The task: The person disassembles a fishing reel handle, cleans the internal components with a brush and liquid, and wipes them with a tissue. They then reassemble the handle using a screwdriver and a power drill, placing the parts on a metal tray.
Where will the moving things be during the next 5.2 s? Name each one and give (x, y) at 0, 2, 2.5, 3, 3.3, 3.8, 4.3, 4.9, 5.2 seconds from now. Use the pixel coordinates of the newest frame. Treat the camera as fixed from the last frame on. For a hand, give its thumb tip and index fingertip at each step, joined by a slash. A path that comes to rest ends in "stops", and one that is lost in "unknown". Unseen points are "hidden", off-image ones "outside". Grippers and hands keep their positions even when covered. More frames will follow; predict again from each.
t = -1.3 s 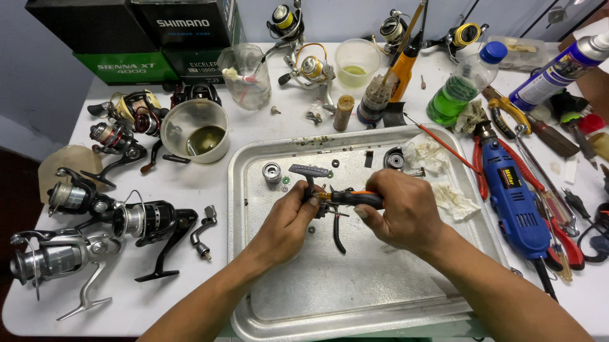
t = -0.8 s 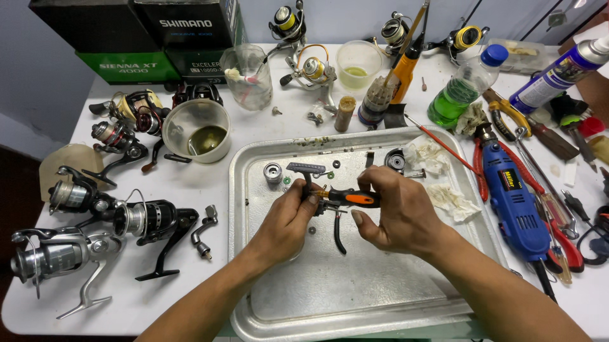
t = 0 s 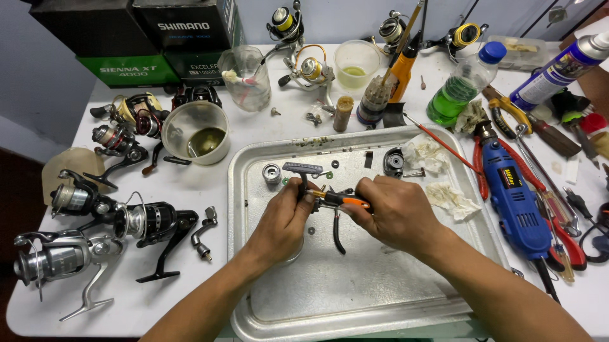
dark grey fishing reel body: (309, 193) (281, 175) (282, 177) (281, 184) (294, 196) (306, 193) (316, 202) (276, 173) (265, 168)
orange and black screwdriver: (344, 200) hidden hidden hidden (400, 196) (359, 178) (351, 233) (371, 173) (347, 219)
left hand: (311, 196)/(320, 194) (267, 155)/(295, 168) (270, 164)/(289, 172) (273, 169)/(287, 176) (292, 179)/(308, 177) (304, 182)/(309, 168) (315, 189)/(319, 179) (267, 158)/(281, 150) (255, 152)/(266, 142)
right hand: (343, 206)/(358, 196) (527, 296)/(492, 297) unknown

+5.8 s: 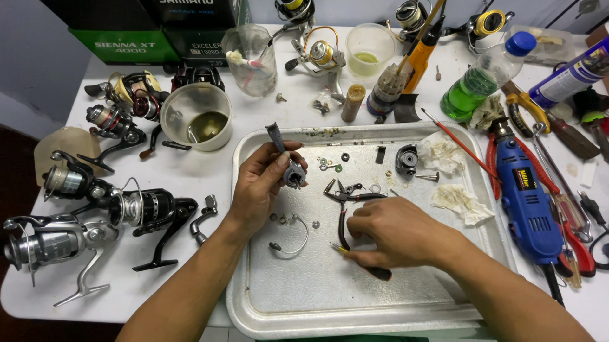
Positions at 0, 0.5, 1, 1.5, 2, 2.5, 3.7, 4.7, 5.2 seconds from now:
dark grey fishing reel body: (291, 172) (269, 156) (281, 163) (292, 172) (280, 158) (251, 149) (265, 153) (266, 153) (276, 160)
left hand: (285, 155)/(297, 143) (257, 140)/(269, 128) (270, 149)/(277, 131) (284, 156)/(297, 148) (270, 145)/(279, 146) (238, 135)/(252, 131) (271, 153)/(270, 130) (275, 159)/(272, 129) (275, 177)/(279, 132)
right hand: (353, 253)/(358, 238) (404, 151)/(402, 143) (402, 153)/(399, 145) (365, 189)/(360, 174) (408, 149)/(403, 144) (408, 149)/(404, 143) (401, 149)/(398, 144) (402, 148)/(400, 140) (348, 192)/(338, 179)

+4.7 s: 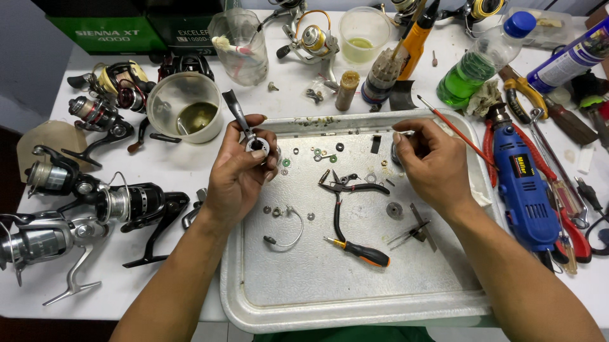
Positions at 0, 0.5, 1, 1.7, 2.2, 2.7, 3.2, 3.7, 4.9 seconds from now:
dark grey fishing reel body: (254, 144) (265, 151) (275, 154) (289, 161) (288, 159) (282, 158) (289, 165) (299, 167) (294, 170)
orange oil bottle with black nozzle: (415, 44) (415, 44) (415, 44) (415, 44) (415, 44) (421, 33) (434, 126) (397, 150) (356, 131)
small metal sleeve: (324, 176) (321, 177) (317, 173) (350, 170) stops
left hand: (263, 150)/(260, 119) (265, 169)/(267, 122) (276, 171)/(276, 129) (306, 175)/(292, 144) (306, 170)/(290, 144) (303, 169)/(289, 146) (310, 178)/(295, 154) (305, 179)/(297, 152) (288, 164)/(288, 157)
right hand: (395, 136)/(393, 128) (341, 183)/(331, 170) (331, 177)/(329, 166) (358, 172)/(351, 157) (413, 66)/(432, 53) (409, 49)/(420, 38) (421, 144)/(437, 119) (411, 171)/(399, 125) (393, 136)/(366, 99)

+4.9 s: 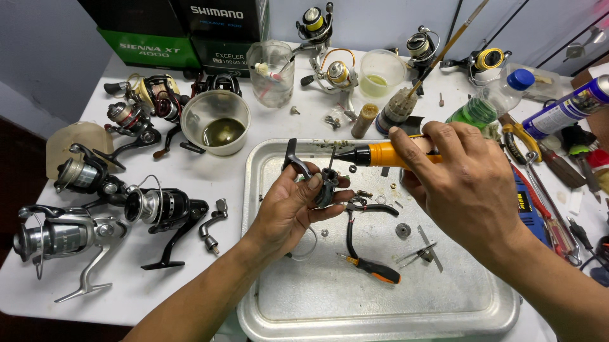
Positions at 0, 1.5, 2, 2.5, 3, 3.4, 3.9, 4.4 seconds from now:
dark grey fishing reel body: (322, 186) (322, 185) (313, 178) (317, 178) (313, 177) stops
orange oil bottle with black nozzle: (388, 155) (388, 202) (439, 158) (446, 78) (434, 87) (437, 90) (436, 85) (438, 91)
left hand: (318, 179)/(316, 173) (327, 189)/(317, 177) (324, 186)/(309, 170) (333, 193)/(330, 173) (325, 193)/(320, 165) stops
right hand: (415, 163)/(396, 128) (396, 227)/(389, 186) (428, 182)/(439, 152) (431, 89)/(449, 74) (419, 104)/(439, 85) (432, 126)/(464, 95) (425, 102)/(439, 94) (420, 140)/(425, 127)

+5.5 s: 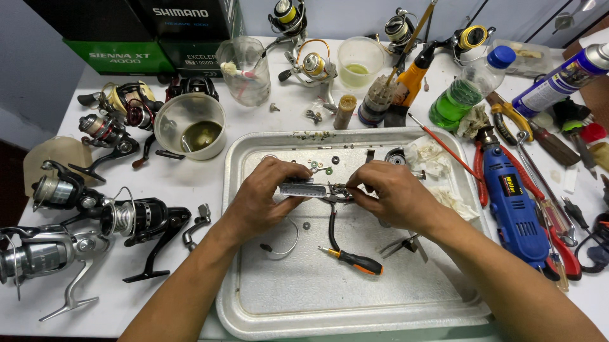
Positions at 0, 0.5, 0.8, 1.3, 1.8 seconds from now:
right hand: (352, 191)/(351, 190) (350, 193)/(351, 192) (348, 189)/(345, 185) (333, 186)/(329, 182) (331, 186)/(333, 189)

